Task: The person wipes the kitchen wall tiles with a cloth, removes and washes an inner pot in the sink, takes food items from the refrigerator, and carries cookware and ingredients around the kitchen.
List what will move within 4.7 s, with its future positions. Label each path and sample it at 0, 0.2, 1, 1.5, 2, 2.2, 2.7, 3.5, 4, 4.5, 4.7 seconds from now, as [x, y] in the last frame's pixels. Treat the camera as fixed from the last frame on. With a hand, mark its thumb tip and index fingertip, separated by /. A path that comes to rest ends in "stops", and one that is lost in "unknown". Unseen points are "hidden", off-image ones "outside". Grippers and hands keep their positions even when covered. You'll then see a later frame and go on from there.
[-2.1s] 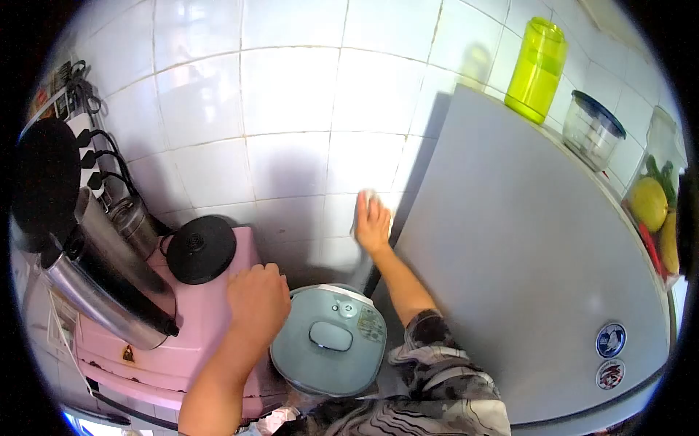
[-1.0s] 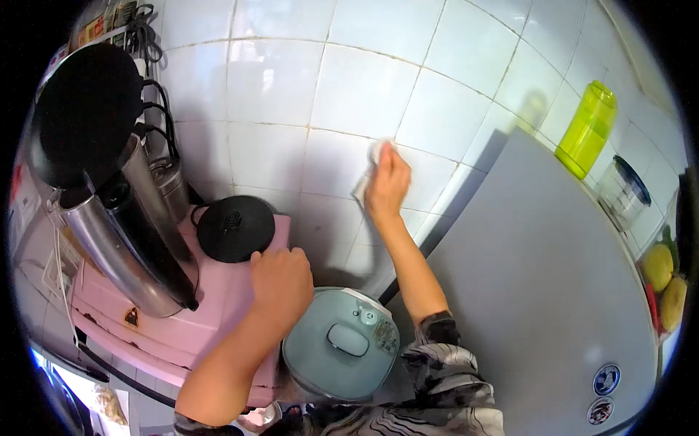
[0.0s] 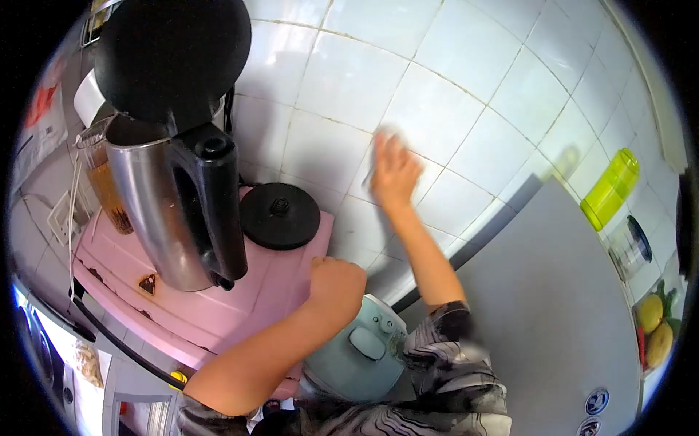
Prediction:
white cleaning cloth: [386, 156] [369, 228] [384, 230] [363, 208] [379, 194] [363, 183] [374, 175] [371, 161] [368, 184] [379, 166] [374, 171]
left hand: [345, 288]/[345, 283] [347, 293]/[347, 289] [354, 299]/[355, 297] [356, 303]/[356, 300] [354, 307]/[354, 299] [363, 301]/[363, 294] [362, 302]/[360, 297] [355, 301]/[353, 293] stops
right hand: [386, 162]/[382, 136] [352, 232]/[341, 217] [369, 238]/[357, 223] [341, 219]/[322, 204] [351, 211]/[332, 196] [333, 199]/[311, 187] [347, 188]/[321, 176] [356, 168]/[351, 141] [352, 188]/[351, 161] [362, 171]/[361, 142] [360, 179]/[360, 151]

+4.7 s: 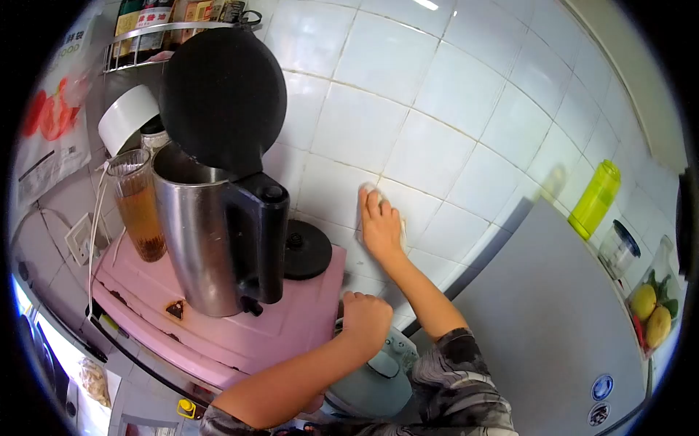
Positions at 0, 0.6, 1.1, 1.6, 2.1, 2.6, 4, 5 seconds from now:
white cleaning cloth: [382, 207] [368, 215] [349, 199] [411, 251] [427, 280] [419, 271] [376, 138] [340, 126]
left hand: [372, 323]/[372, 315] [373, 326]/[372, 317] [368, 321]/[367, 317] [376, 311]/[371, 306] [429, 305]/[424, 276] [408, 302]/[409, 269] [384, 288]/[380, 261] [355, 276]/[348, 270]
right hand: [370, 215]/[369, 189] [352, 222]/[346, 199] [333, 209]/[321, 187] [418, 221]/[421, 202] [429, 254]/[423, 236] [426, 259]/[427, 246] [360, 137]/[358, 114] [327, 125]/[326, 102]

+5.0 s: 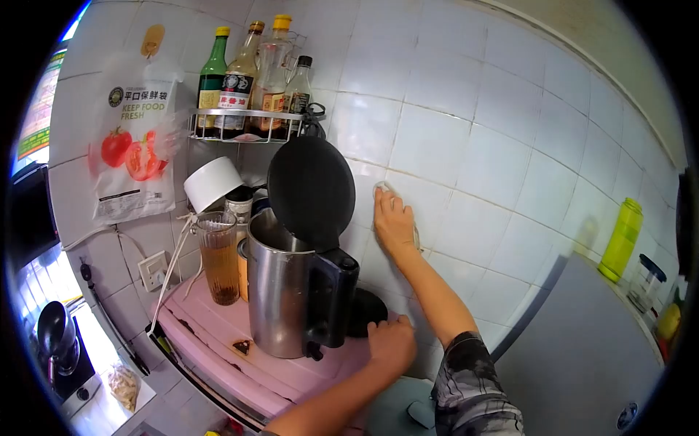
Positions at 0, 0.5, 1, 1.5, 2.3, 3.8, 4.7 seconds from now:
white cleaning cloth: [395, 209] [393, 209] [397, 230] [393, 149] [468, 151] [470, 155] [514, 175]
left hand: [405, 335]/[399, 330] [409, 339]/[403, 332] [411, 341]/[406, 335] [413, 343]/[409, 337] [413, 353]/[410, 350] [430, 359]/[422, 358] [426, 358]/[419, 355]
right hand: [384, 208]/[383, 189] [380, 207]/[378, 189] [383, 235]/[379, 216] [382, 148]/[383, 131] [462, 150]/[459, 126] [467, 143]/[475, 125] [516, 170]/[524, 144]

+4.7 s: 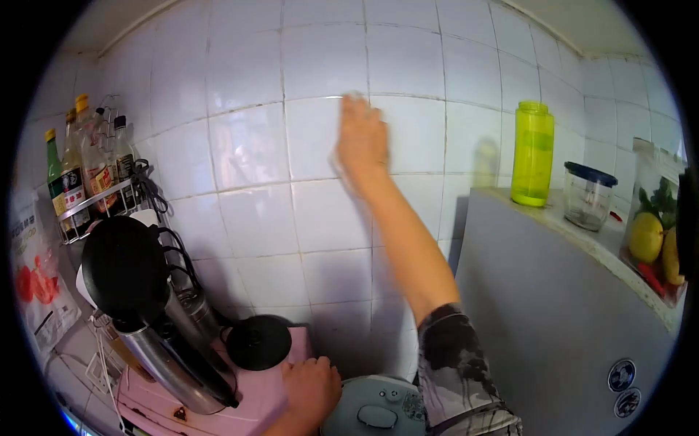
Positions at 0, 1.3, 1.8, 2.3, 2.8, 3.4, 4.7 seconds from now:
white cleaning cloth: [353, 136] [383, 141] [401, 252] [374, 199] [394, 250] [399, 262] [418, 246]
right hand: [353, 129]/[351, 97] [388, 128]/[382, 98] [407, 236]/[407, 211] [376, 181]/[374, 155] [393, 237]/[385, 217] [404, 246]/[402, 221] [435, 223]/[451, 203]

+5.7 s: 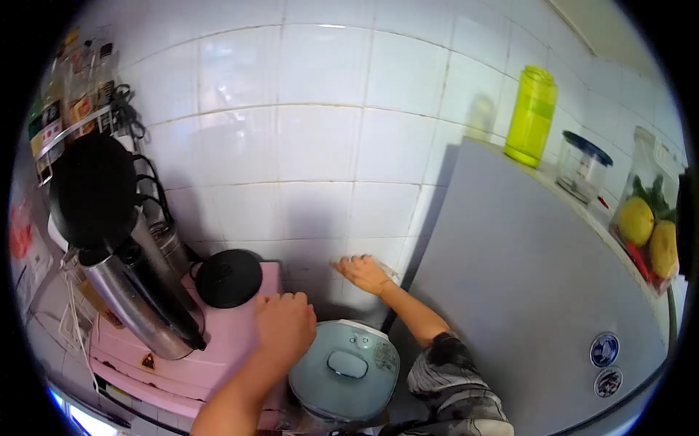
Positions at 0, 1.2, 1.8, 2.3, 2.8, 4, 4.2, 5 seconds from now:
white cleaning cloth: [374, 269] [309, 240] [318, 236] [310, 229] [361, 192] [358, 223] [358, 205] [300, 58]
left hand: [308, 308]/[301, 311] [308, 315]/[304, 313] [308, 322]/[308, 318] [313, 322]/[313, 319] [314, 321]/[312, 319] [313, 314]/[304, 316] [318, 316]/[308, 317] [309, 310]/[299, 310]
right hand: [349, 273]/[334, 259] [302, 242]/[290, 222] [312, 239]/[299, 216] [307, 229]/[298, 203] [373, 166]/[378, 137] [358, 218]/[355, 192] [356, 201]/[353, 173] [290, 57]/[288, 26]

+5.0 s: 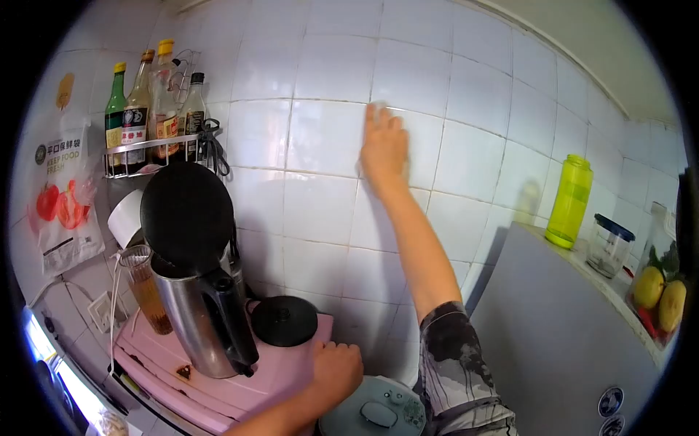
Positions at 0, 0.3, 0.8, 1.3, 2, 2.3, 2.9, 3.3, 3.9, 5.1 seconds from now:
white cleaning cloth: [383, 140] [349, 249] [415, 193] [298, 252] [429, 191] [367, 152] [366, 201] [319, 150] [317, 146] [457, 247]
left hand: [359, 360]/[350, 360] [362, 367]/[352, 366] [366, 370]/[357, 370] [343, 360]/[340, 361] [359, 363]/[348, 364] [353, 361]/[342, 361] [358, 364]/[348, 364] [353, 363]/[347, 365] [349, 364]/[345, 363] [356, 360]/[348, 359]
right hand: [374, 137]/[375, 108] [327, 251]/[315, 233] [424, 174]/[423, 144] [271, 259]/[265, 251] [432, 187]/[421, 161] [361, 145]/[354, 124] [341, 204]/[328, 192] [302, 145]/[292, 126] [304, 148]/[295, 122] [464, 239]/[464, 213]

